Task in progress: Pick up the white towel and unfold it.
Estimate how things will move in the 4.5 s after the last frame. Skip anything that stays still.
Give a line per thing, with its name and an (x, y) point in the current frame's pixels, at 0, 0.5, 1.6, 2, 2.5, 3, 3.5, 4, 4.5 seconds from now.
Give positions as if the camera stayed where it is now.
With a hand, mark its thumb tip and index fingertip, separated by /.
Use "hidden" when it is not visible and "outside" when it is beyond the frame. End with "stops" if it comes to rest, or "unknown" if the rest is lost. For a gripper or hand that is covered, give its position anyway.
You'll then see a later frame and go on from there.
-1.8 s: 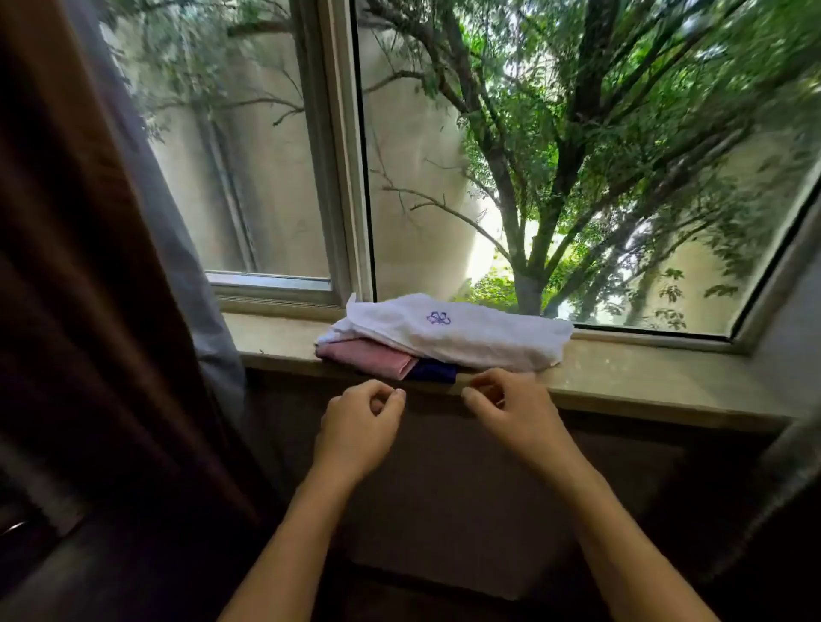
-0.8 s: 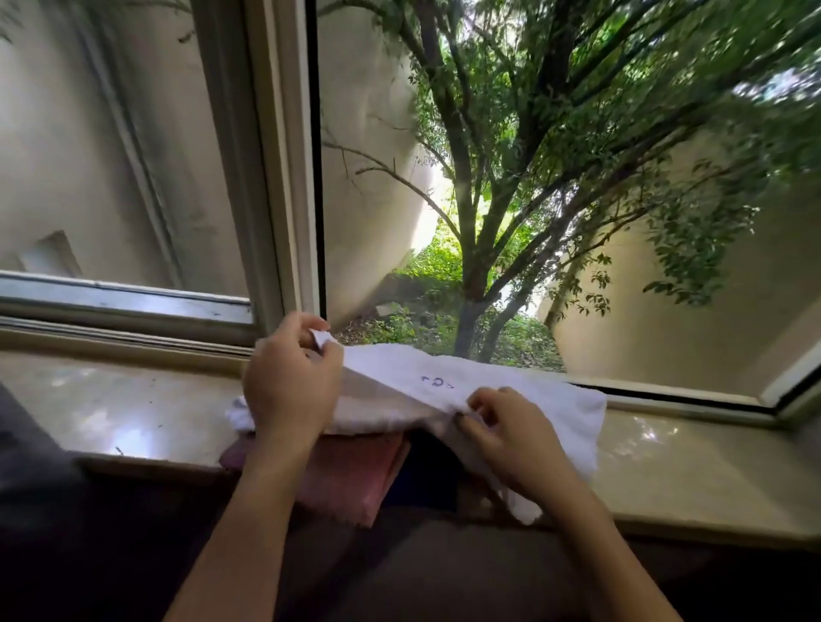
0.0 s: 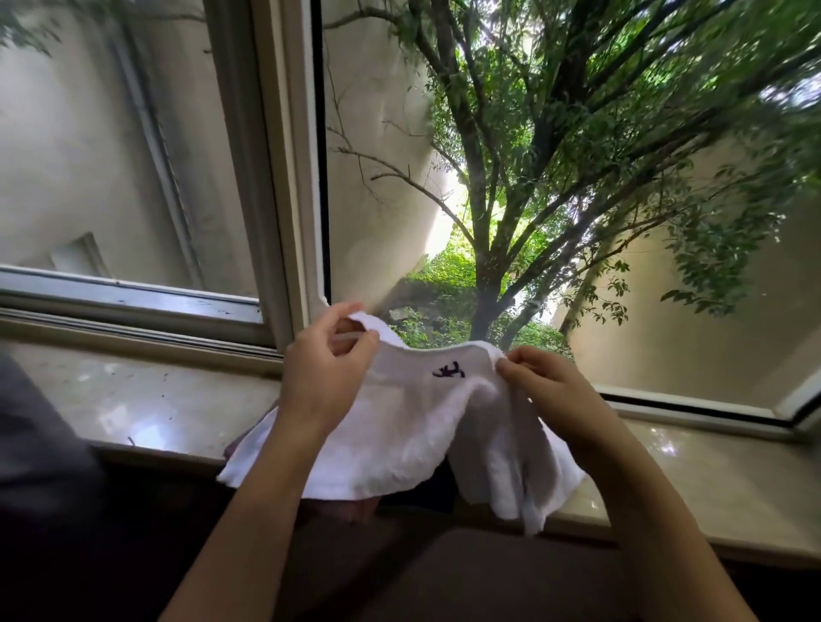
white towel with purple flower: (423, 417) (439, 407) (444, 405) (433, 440) (440, 425) (507, 384) (503, 399) (475, 438) (465, 478)
left hand: (374, 332)/(368, 306) (351, 261)/(337, 269) (309, 293)/(305, 309) (344, 395)/(345, 406) (361, 326)/(358, 332) (498, 244)/(488, 245) (420, 262)/(392, 307) (416, 348)/(425, 356) (403, 323)/(413, 330)
right hand: (496, 360)/(497, 384) (528, 363)/(524, 349) (630, 310)/(608, 326) (557, 428)/(571, 451) (597, 372)/(598, 393) (609, 265)/(595, 264) (533, 309)/(523, 330) (513, 398)/(502, 412) (453, 417)/(455, 445)

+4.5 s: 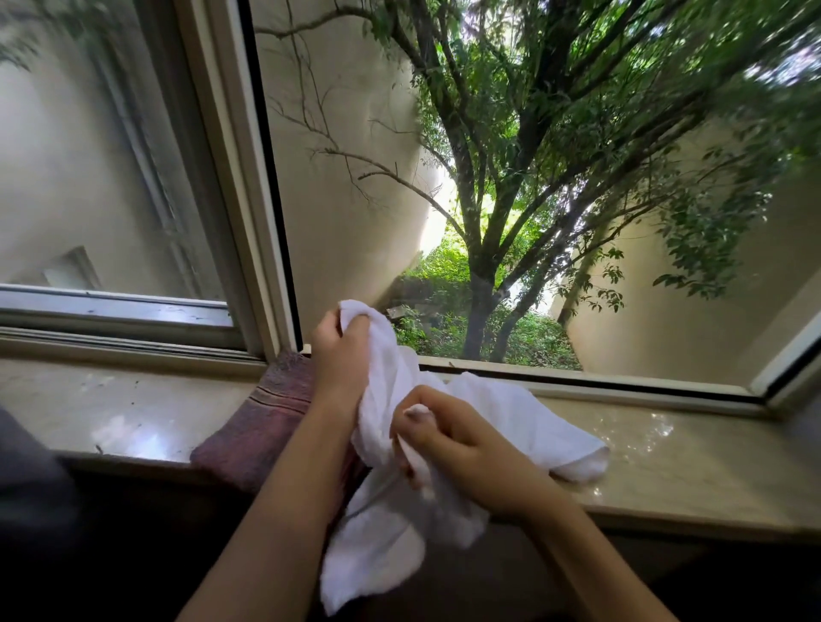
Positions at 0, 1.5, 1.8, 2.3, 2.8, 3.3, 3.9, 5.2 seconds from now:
white towel with purple flower: (417, 468) (426, 404) (428, 400) (438, 414) (434, 411) (438, 404) (427, 406) (414, 424)
left hand: (361, 318)/(369, 324) (351, 308)/(362, 301) (381, 302)/(399, 299) (427, 313)/(420, 322) (403, 304)/(419, 309) (424, 282)/(432, 287) (247, 294)/(264, 303) (267, 301)/(280, 313)
right hand: (401, 408)/(404, 436) (448, 360)/(441, 367) (439, 351)/(434, 376) (435, 311)/(436, 307) (417, 330)/(416, 335) (419, 292)/(423, 305) (588, 405)/(562, 419) (454, 378)/(465, 406)

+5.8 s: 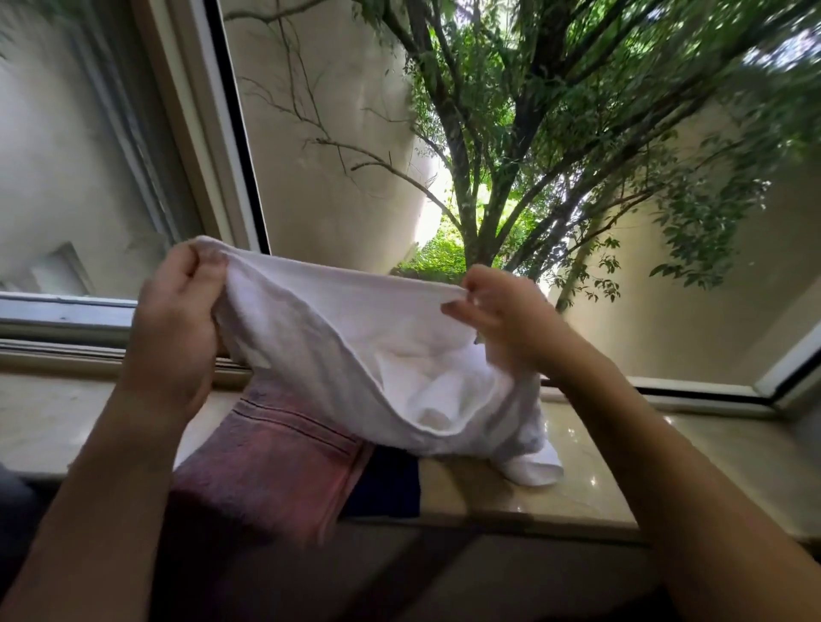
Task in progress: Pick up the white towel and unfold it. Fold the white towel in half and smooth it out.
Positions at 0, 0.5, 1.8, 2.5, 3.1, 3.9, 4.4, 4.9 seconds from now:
white towel with purple flower: (391, 365) (442, 340) (539, 426) (554, 425) (525, 421) (529, 429) (549, 389) (557, 420)
left hand: (219, 248)/(241, 260) (184, 152)/(216, 176) (593, 303)/(574, 319) (589, 318)/(585, 315) (559, 323)/(568, 319) (587, 304)/(570, 328) (402, 170)/(387, 239) (412, 251)/(412, 276)
right hand: (440, 304)/(462, 308) (587, 259)/(609, 250) (643, 331)/(623, 284) (621, 307)/(596, 314) (612, 289)/(581, 262) (611, 282)/(603, 278) (780, 271)/(784, 279) (740, 338)/(724, 342)

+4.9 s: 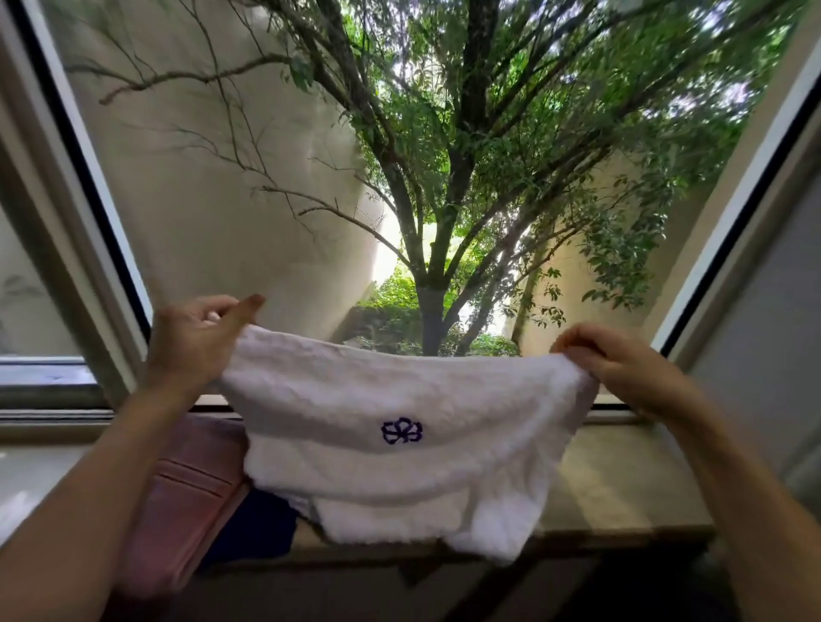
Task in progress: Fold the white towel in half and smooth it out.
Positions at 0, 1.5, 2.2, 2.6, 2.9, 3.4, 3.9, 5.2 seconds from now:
white towel with purple flower: (404, 439) (470, 346) (478, 408) (466, 420) (478, 391) (486, 396) (502, 437) (523, 395)
left hand: (260, 292)/(261, 315) (344, 220)/(312, 230) (407, 249)/(377, 266) (501, 211)/(461, 194) (417, 343)/(402, 338) (421, 375)/(420, 349) (439, 497)/(427, 484) (348, 446)/(347, 450)
right hand: (564, 350)/(552, 355) (656, 221)/(661, 240) (578, 260)/(588, 282) (449, 268)/(438, 257) (476, 246)/(465, 246) (491, 259)/(489, 263) (488, 311)/(481, 311) (583, 252)/(585, 250)

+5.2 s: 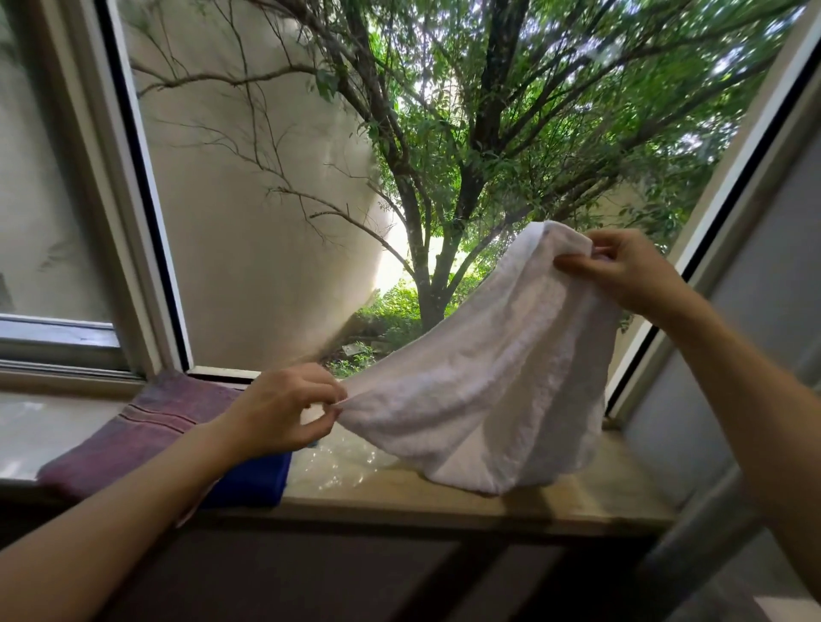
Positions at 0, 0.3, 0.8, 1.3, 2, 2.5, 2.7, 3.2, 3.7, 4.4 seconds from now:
white towel with purple flower: (494, 378) (497, 379) (497, 383) (496, 381) (485, 384) (485, 383) (475, 378) (463, 350) (458, 365) (458, 328)
left hand: (339, 412)/(338, 417) (365, 425)/(339, 433) (376, 432)/(356, 457) (421, 334)/(387, 295) (475, 233)/(463, 263) (401, 219)/(409, 224) (340, 220)/(339, 227) (336, 200)/(335, 210) (334, 226)/(316, 234) (345, 175)/(340, 181)
right hand: (552, 258)/(558, 259) (541, 260)/(555, 266) (527, 257)/(543, 268) (496, 252)/(547, 267) (476, 266)/(516, 267) (538, 278)/(533, 264) (590, 291)/(586, 284) (611, 242)/(622, 260) (606, 272)/(622, 291) (600, 242)/(612, 255)

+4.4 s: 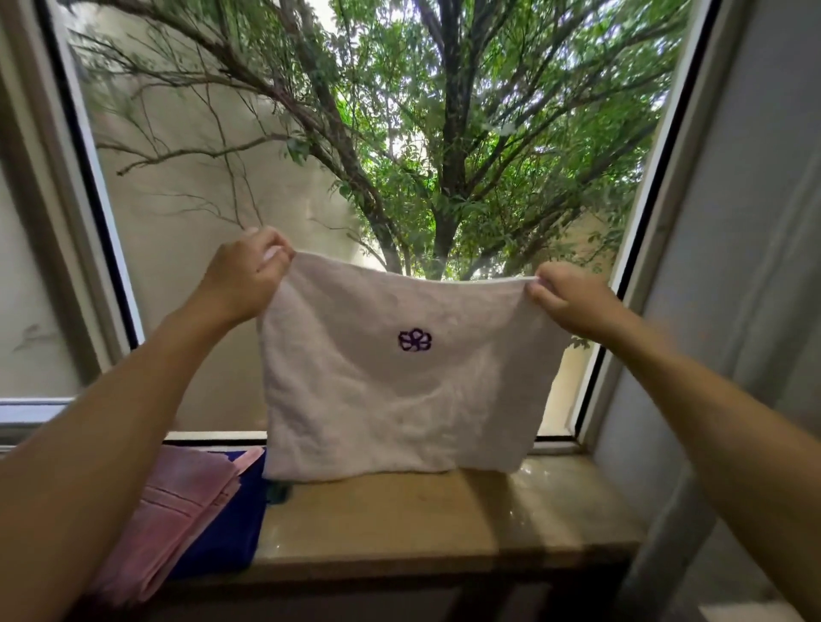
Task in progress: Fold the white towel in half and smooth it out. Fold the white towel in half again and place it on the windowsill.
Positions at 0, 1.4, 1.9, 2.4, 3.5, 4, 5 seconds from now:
white towel with purple flower: (408, 372) (424, 545) (421, 530) (411, 541) (405, 540) (406, 520) (410, 535)
left hand: (291, 247)/(289, 251) (312, 492)/(307, 506) (311, 458)/(299, 475) (309, 482)/(296, 499) (315, 475)/(299, 492) (311, 433)/(305, 447) (457, 475)/(457, 452)
right hand: (528, 283)/(541, 292) (533, 497)/(535, 497) (524, 454)/(525, 459) (526, 496)/(546, 497) (541, 465)/(551, 469) (540, 459)/(545, 462) (521, 488)/(528, 473)

